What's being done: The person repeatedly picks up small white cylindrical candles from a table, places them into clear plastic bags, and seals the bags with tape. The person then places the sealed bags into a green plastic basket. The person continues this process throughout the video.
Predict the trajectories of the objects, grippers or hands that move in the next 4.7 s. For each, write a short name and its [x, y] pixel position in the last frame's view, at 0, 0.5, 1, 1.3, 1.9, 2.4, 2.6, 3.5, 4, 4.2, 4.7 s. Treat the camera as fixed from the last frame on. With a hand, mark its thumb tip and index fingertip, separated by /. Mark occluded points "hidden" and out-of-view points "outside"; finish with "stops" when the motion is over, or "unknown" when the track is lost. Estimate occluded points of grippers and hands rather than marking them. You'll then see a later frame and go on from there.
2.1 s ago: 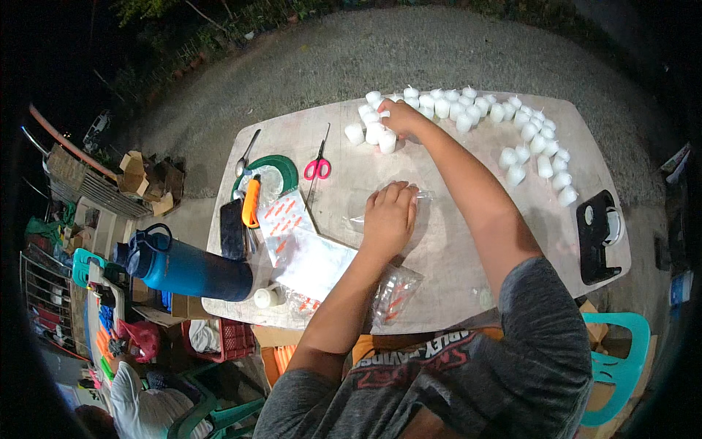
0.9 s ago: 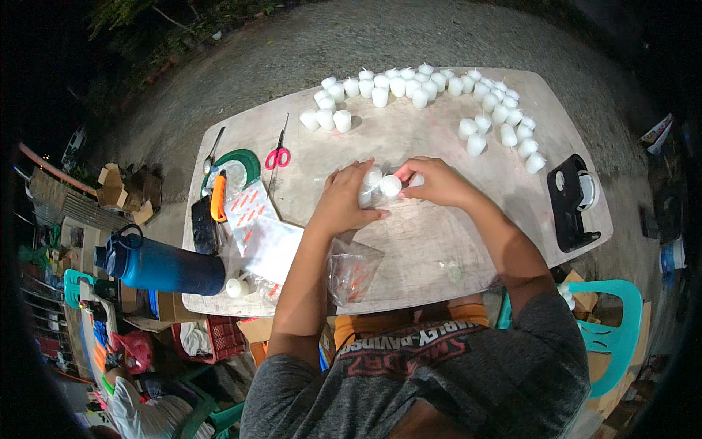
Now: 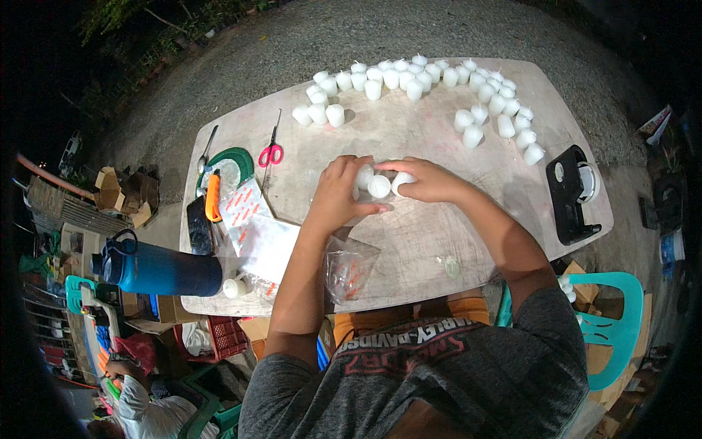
small white candle: [403, 183] [406, 177] [406, 181] [413, 172] [412, 183] [415, 182] [399, 172] hidden hidden hidden hidden
small white candle: [373, 90] [373, 90] [373, 90] [373, 90] [373, 90] [373, 90] [373, 90] [373, 90] [373, 90] [362, 79] [362, 94]
small white candle: [392, 79] [392, 79] [392, 79] [392, 79] [392, 79] [392, 79] [392, 79] [392, 79] [392, 79] [395, 92] [405, 128]
left hand: [381, 209]/[367, 157] [381, 211]/[363, 151] [381, 213]/[365, 149] [370, 216]/[358, 153] [375, 211]/[362, 159] [380, 215]/[366, 159] [381, 213]/[365, 158] [384, 205]/[373, 175] [385, 198]/[372, 163] [370, 205]/[356, 163] [363, 212]/[346, 164]
right hand: [406, 191]/[379, 174] [388, 184]/[386, 178] [388, 165]/[388, 174] [399, 184]/[392, 176] [392, 175]/[395, 173] [401, 175]/[394, 173] [401, 182]/[394, 165] [380, 181]/[381, 176] [377, 128]/[375, 120] [364, 88]/[370, 72] [366, 105]/[367, 86]

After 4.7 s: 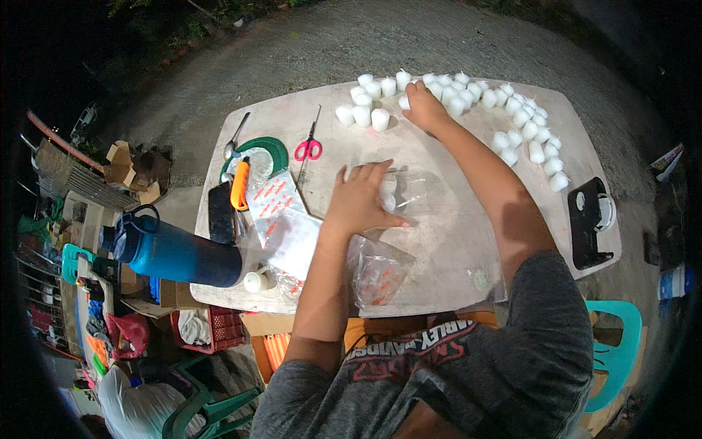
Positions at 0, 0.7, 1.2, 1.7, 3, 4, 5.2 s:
clear plastic candle bag: [395, 193] [401, 194] [403, 194] [404, 192] [414, 191] [419, 198] [549, 251]
small white candle: [405, 102] [420, 199] [421, 198] [408, 201] hidden hidden hidden
small white candle: [447, 141] [456, 202] [434, 181] [411, 183] hidden hidden hidden
left hand: [399, 218]/[389, 169] [400, 218]/[394, 168] [401, 218]/[399, 164] [411, 217]/[407, 172] [415, 194]/[402, 158] [422, 195]/[412, 167] [549, 225]/[552, 227]
right hand: [406, 114]/[409, 94] [438, 204]/[431, 187] [437, 192]/[436, 171] [425, 197]/[413, 183] [413, 208]/[418, 156] [427, 183]/[442, 188] [608, 221]/[613, 217]

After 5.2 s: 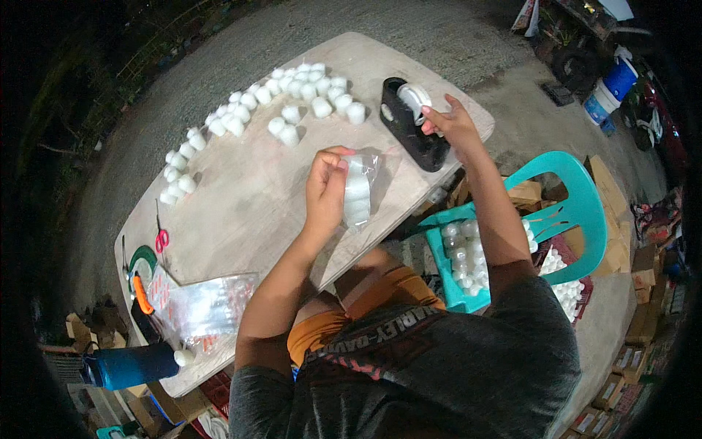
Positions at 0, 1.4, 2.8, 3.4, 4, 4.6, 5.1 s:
clear plastic candle bag: [358, 189] [377, 203] [344, 206] [359, 205] [349, 203] stops
left hand: [338, 168]/[341, 168] [374, 191]/[372, 192] [358, 215]/[341, 193] [340, 194]/[335, 190] [333, 185]/[331, 178] [326, 186]/[326, 178] [331, 187]/[332, 180]
right hand: [427, 107]/[444, 97] [391, 181]/[398, 169] [359, 211]/[359, 197] [429, 128]/[448, 117] [472, 152]/[469, 153] [459, 150]/[451, 154] [454, 170]/[456, 175]

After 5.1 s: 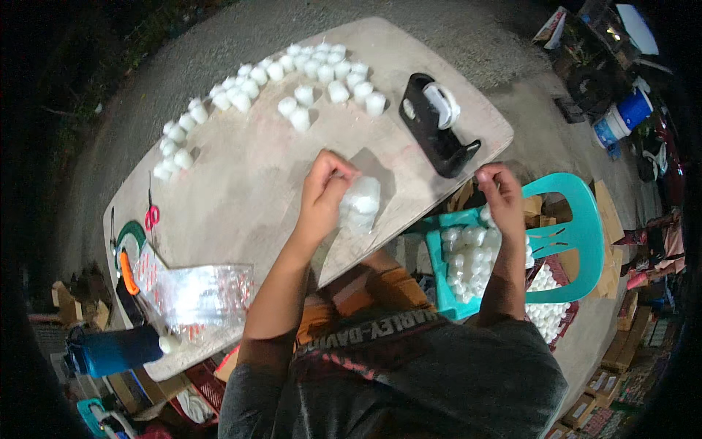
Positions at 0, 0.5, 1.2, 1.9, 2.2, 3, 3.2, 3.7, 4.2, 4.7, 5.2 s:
clear plastic candle bag: [360, 202] [360, 217] [363, 198] [365, 149] [357, 175] [351, 178] [350, 177] [352, 184] [347, 247] [306, 244] [251, 228]
left hand: [345, 180]/[348, 174] [350, 184]/[354, 177] [367, 196]/[348, 168] [372, 182]/[345, 147] [377, 199]/[352, 145] [366, 179]/[344, 133] [363, 177]/[336, 136] [339, 162]/[353, 148] [347, 202]/[346, 206] [327, 264]/[296, 216] [286, 250]/[294, 224]
right hand: [475, 181]/[476, 186] [368, 218]/[370, 207] [367, 175]/[362, 182] [393, 141]/[387, 130] [370, 185]/[363, 166] [484, 159]/[489, 144] [494, 155]/[502, 145] [495, 172]/[496, 172] [389, 258]/[395, 241] [316, 200]/[314, 150] [302, 234]/[307, 208]

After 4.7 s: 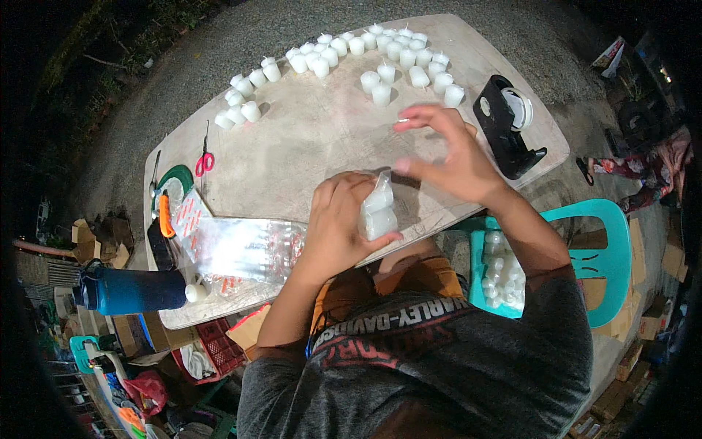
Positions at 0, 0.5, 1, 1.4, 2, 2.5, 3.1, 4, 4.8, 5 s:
clear plastic candle bag: [378, 211] [327, 184] [367, 233] [456, 255] [538, 300] hidden hidden hidden hidden hidden
clear plastic candle bag: hidden hidden hidden hidden hidden [270, 244] [249, 248] [287, 237] [283, 161] [280, 156]
left hand: [393, 234]/[376, 181] [354, 214]/[371, 189] [381, 257]/[367, 202] [455, 243]/[461, 222] [451, 269]/[462, 254] [280, 255]/[259, 229] [263, 253]/[258, 231] [287, 225]/[291, 204] [307, 159]/[301, 142] [296, 155]/[296, 146]
right hand: [404, 167]/[407, 121] [382, 198]/[386, 176] [388, 275]/[378, 198] [447, 282]/[467, 245] [520, 276]/[545, 284] [407, 260]/[404, 246] [287, 269]/[291, 257] [315, 254]/[305, 223] [301, 147]/[316, 149] [301, 147]/[318, 150]

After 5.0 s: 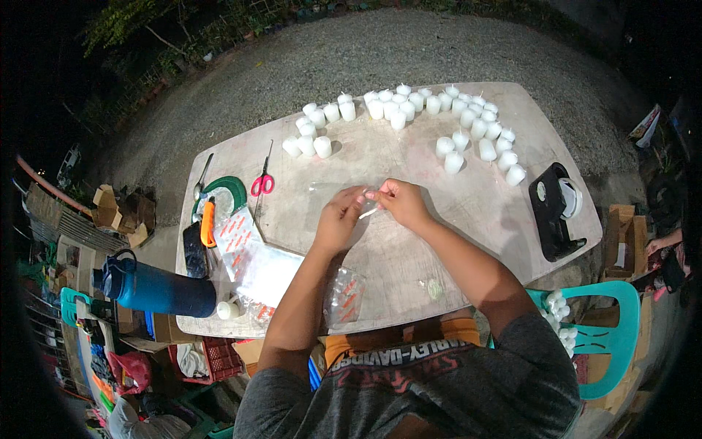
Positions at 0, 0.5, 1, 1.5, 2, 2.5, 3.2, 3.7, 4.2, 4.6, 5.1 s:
clear plastic candle bag: [346, 200] [349, 194] [349, 200] [354, 204] [362, 205] [370, 213] [368, 215] [363, 215] [362, 216] [363, 216] [372, 218]
small white candle: [514, 175] [514, 175] [514, 175] [514, 175] [514, 175] [514, 175] [447, 178] [394, 184] [378, 211] [364, 219] hidden
small white candle: [507, 160] [507, 160] [507, 160] [507, 160] [507, 160] [507, 160] [458, 196] [407, 207] [399, 212] [380, 208] hidden
left hand: [362, 203]/[362, 193] [366, 207]/[362, 198] [361, 212]/[358, 196] [362, 212]/[360, 203] [366, 211]/[363, 206] [371, 213]/[369, 196] [373, 210]/[375, 197] [372, 208]/[374, 194] [381, 227]/[380, 195] [379, 218]/[378, 195] [383, 225]/[396, 214]
right hand: [368, 196]/[382, 201] [369, 200]/[373, 185] [370, 199]/[367, 196] [374, 198]/[375, 194] [377, 214]/[371, 202] [379, 207]/[373, 195] [454, 190]/[456, 166] [395, 198]/[401, 176] [399, 225]/[393, 194] [390, 216]/[391, 192] [381, 224]/[384, 207]

